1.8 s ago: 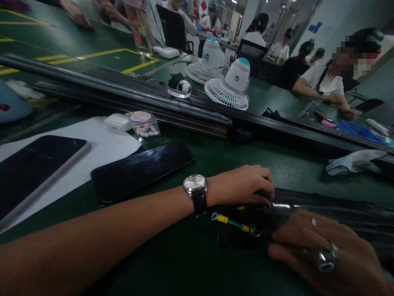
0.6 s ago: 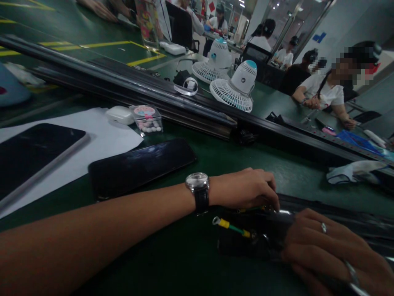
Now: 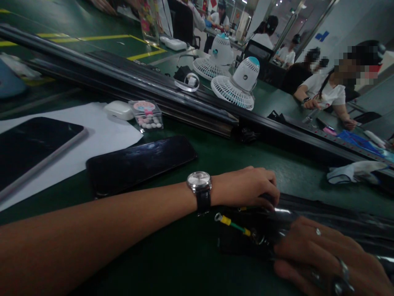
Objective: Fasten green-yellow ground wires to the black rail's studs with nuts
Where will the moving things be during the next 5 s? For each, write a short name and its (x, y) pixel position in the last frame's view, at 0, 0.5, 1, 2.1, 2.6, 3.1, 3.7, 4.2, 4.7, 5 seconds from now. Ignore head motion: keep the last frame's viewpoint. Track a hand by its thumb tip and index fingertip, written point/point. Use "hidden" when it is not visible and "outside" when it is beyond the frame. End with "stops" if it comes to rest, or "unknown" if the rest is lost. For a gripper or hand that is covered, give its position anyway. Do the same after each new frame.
silver combination wrench: (302, 265) (313, 267) (311, 268) (304, 268) (318, 268) (307, 274) (320, 277) (305, 275) (320, 278) (322, 275)
left hand: (276, 213)/(275, 211) (276, 207)/(280, 208) (274, 210)/(275, 210) (276, 212)/(275, 210) (274, 209)/(277, 210) (274, 209)/(275, 210) (275, 209)/(278, 211) (272, 205)/(275, 210) stops
right hand: (286, 263)/(277, 261) (299, 260)/(287, 255) (293, 256)/(284, 254) (284, 258)/(279, 255) (300, 260)/(288, 254) (287, 259)/(281, 264) (305, 267)/(290, 259) (293, 265)/(281, 264) (300, 253)/(294, 270) (304, 259)/(294, 266)

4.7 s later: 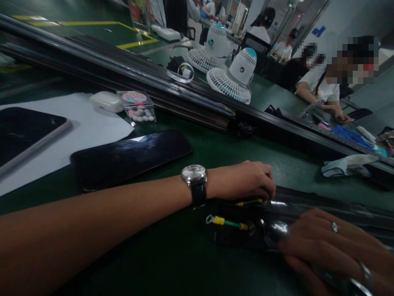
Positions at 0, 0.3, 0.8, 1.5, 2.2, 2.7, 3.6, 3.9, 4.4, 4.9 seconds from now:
silver combination wrench: (315, 268) (317, 265) (303, 267) (303, 264) (318, 268) (303, 266) (305, 261) (303, 251) (311, 257) (303, 263)
green-yellow ground wire with ring terminals: (231, 224) (232, 222) (231, 224) (231, 232) (231, 235) (231, 235) (231, 235) (231, 235) (231, 235) (235, 237)
left hand: (270, 200)/(271, 203) (268, 201)/(272, 204) (268, 202)/(269, 203) (272, 210)/(265, 202) (268, 206)/(271, 200) (267, 206)/(267, 200) stops
right hand: (295, 245)/(289, 261) (299, 250)/(289, 257) (291, 254)/(281, 255) (284, 253)/(276, 251) (301, 259)/(290, 262) (290, 261)/(282, 261) (288, 260)/(281, 259) (308, 273)/(282, 261) (294, 264)/(294, 257) (289, 262)/(286, 261)

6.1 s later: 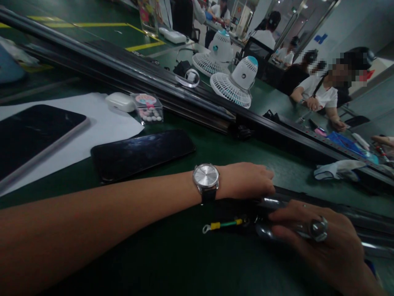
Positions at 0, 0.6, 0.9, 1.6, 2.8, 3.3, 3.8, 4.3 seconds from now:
silver combination wrench: (292, 226) (294, 250) (296, 233) (304, 245) (293, 238) (291, 255) (291, 241) (304, 242)
right hand: (278, 228)/(275, 220) (282, 252)/(269, 248) (280, 235)/(277, 228) (288, 244)/(278, 235) (278, 236)/(274, 231) (280, 255)/(265, 253) (276, 243)/(273, 236) (294, 250)/(280, 241)

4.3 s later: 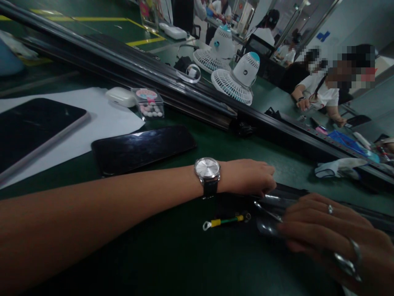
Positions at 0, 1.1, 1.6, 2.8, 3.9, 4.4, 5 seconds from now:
silver combination wrench: (305, 236) (287, 249) (294, 229) (293, 230) (298, 233) (292, 224) (302, 243)
right hand: (295, 244)/(280, 236) (275, 247)/(268, 244) (282, 231)/(277, 225) (279, 229)/(278, 226) (286, 233)/(284, 230) (276, 222)/(277, 223) (293, 246)/(282, 241)

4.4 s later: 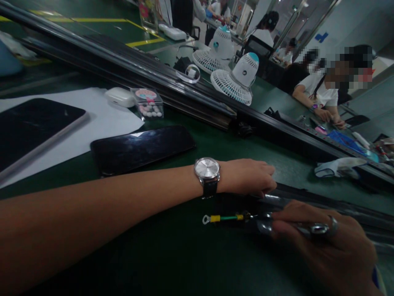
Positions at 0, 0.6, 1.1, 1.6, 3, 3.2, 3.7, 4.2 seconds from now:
silver combination wrench: (292, 224) (303, 242) (292, 236) (305, 232) (296, 230) (291, 228) stops
right hand: (276, 222)/(277, 223) (293, 245)/(282, 241) (279, 236)/(277, 232) (297, 244)/(282, 234) (285, 232)/(285, 229) (281, 232)/(280, 230) (279, 233)/(279, 232) (277, 230)/(276, 230)

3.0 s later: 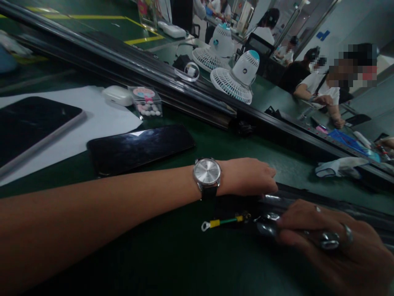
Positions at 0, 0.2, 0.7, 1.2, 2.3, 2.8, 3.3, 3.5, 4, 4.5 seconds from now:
silver combination wrench: (297, 232) (292, 230) (292, 233) (292, 232) (289, 221) (296, 223) (298, 246) (307, 235) (296, 234) (312, 243)
right hand: (286, 234)/(285, 231) (282, 234)/(281, 232) (279, 235)/(279, 234) (278, 233)/(277, 232) (275, 228)/(270, 221) (278, 225)/(275, 219) (296, 251)/(269, 245) (292, 238)/(283, 229) (275, 234)/(270, 226) (299, 249)/(279, 234)

